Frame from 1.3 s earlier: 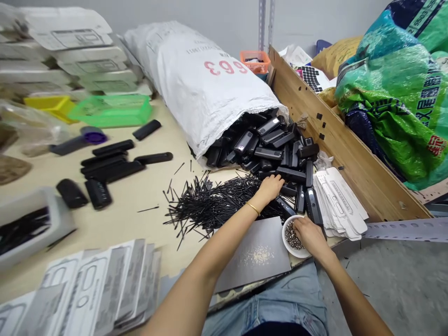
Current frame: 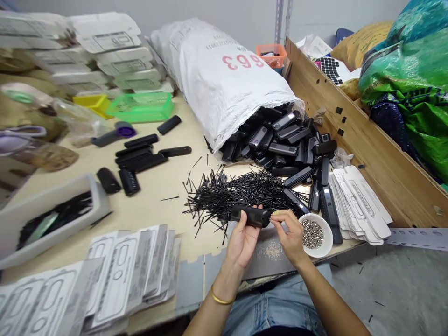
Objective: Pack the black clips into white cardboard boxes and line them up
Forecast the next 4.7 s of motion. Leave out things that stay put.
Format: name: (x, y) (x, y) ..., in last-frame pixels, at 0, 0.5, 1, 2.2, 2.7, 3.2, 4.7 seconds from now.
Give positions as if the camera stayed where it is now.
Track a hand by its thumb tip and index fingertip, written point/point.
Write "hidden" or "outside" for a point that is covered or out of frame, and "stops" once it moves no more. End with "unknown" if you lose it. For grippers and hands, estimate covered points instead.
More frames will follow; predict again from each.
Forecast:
black plastic clip case: (251, 216) (245, 217) (248, 218) (248, 220) (250, 217) (252, 215) (245, 191)
left hand: (244, 213)/(251, 206) (244, 213)/(242, 208) stops
right hand: (275, 221)/(271, 222) (273, 222)/(268, 225) (274, 222)/(271, 226) (274, 228)/(270, 226) (296, 220)/(293, 220) (293, 216)/(291, 216) (366, 195)/(363, 178)

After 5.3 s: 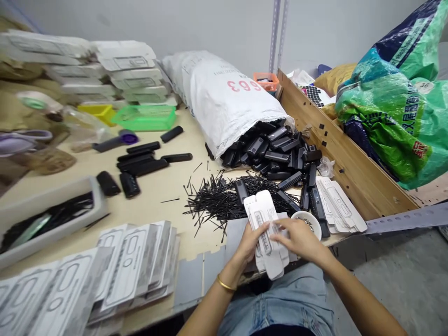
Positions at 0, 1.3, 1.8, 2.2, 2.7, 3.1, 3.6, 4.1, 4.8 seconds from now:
bunch of flat white box blanks: (267, 233) (271, 215) (259, 232) (265, 234) (274, 241) (278, 238) stops
white printed cardboard box: hidden hidden hidden hidden hidden (272, 237) (260, 237) (261, 244) (227, 214)
left hand: (272, 219)/(270, 211) (249, 204)/(246, 199) unknown
right hand: (272, 232)/(271, 217) (297, 207)/(301, 197) (278, 215)/(276, 206) (272, 215)/(274, 206) (279, 225)/(272, 211) (279, 210)/(281, 208) (264, 203)/(260, 201) (258, 198)/(258, 201) (239, 203)/(240, 193)

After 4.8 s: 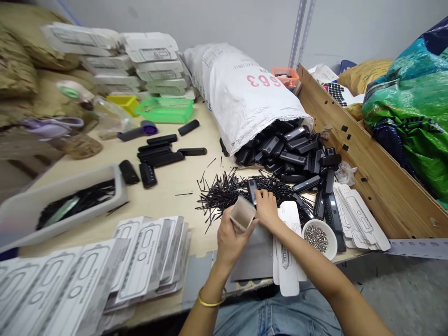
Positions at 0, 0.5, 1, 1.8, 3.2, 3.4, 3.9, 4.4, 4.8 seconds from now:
black plastic clip case: (253, 191) (267, 211) hidden hidden hidden hidden hidden hidden hidden
black plastic clip case: (303, 205) (303, 205) (303, 205) (303, 205) (303, 205) (311, 204) (287, 179) (264, 208) (261, 211)
white printed cardboard box: (242, 217) (255, 222) (244, 215) (256, 224) hidden hidden hidden hidden hidden
left hand: (257, 223)/(243, 207) (252, 225)/(249, 206) (252, 221)/(241, 206) (266, 225)/(251, 205) (303, 209)/(309, 206) (302, 206)/(309, 199) (288, 190)/(284, 175) (258, 203)/(263, 199) (257, 206)/(260, 200)
right hand: (253, 205)/(254, 193) (267, 196)/(270, 208) (273, 193)/(273, 196) (259, 218)/(255, 217) (316, 234)/(312, 237) (316, 234)/(312, 236) (312, 217)/(309, 216) (291, 220)/(289, 222) (286, 221)/(283, 223)

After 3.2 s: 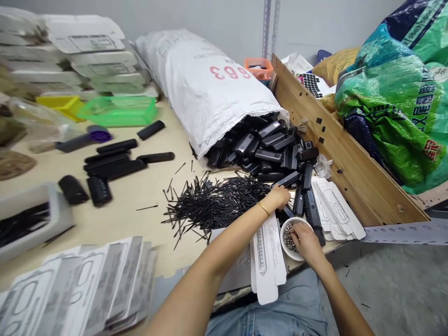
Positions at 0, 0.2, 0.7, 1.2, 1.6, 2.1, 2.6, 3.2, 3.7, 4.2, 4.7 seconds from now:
black plastic clip case: (287, 210) (288, 203) (258, 181) (234, 216) (232, 219) (223, 242) (227, 208) (225, 199) (225, 199) (225, 199) (231, 187)
white printed cardboard box: (264, 256) (264, 256) (264, 256) (264, 256) (264, 256) (264, 256) (263, 251) (249, 243) (245, 258) (236, 234) (201, 228)
left hand: (282, 209)/(287, 205) (280, 206)/(287, 198) (260, 193)/(256, 177) (228, 210)/(234, 205) (227, 215)/(230, 206) (218, 246)/(213, 233) (230, 205)/(218, 195) (251, 221)/(246, 201) (248, 226)/(230, 206) (237, 241)/(227, 216) (208, 236)/(198, 218)
right hand: (295, 233)/(291, 236) (295, 233)/(291, 236) (287, 218)/(285, 217) (263, 225)/(261, 227) (257, 227)/(253, 230) (272, 226)/(271, 220) (271, 223)/(273, 218) (256, 206)/(254, 202) (247, 207)/(246, 208) (248, 203)/(245, 204) (241, 197)/(239, 189)

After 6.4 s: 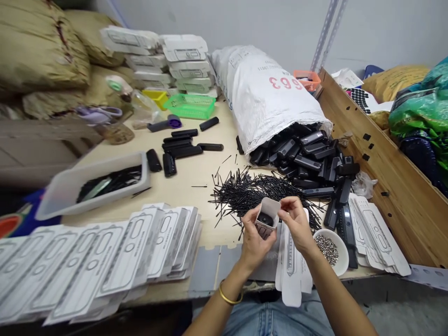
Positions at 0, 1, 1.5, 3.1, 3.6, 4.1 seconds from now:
white printed cardboard box: (266, 219) (269, 226) (271, 223) (196, 221) hidden hidden
left hand: (273, 229)/(260, 211) (280, 229)/(261, 205) (278, 230)/(259, 204) (213, 229)/(188, 212) (218, 202)/(212, 189) (310, 194)/(309, 188)
right hand: (278, 210)/(282, 202) (276, 215)/(273, 210) (271, 228)/(272, 211) (298, 226)/(297, 212) (323, 245)/(319, 244) (327, 240)/(324, 241)

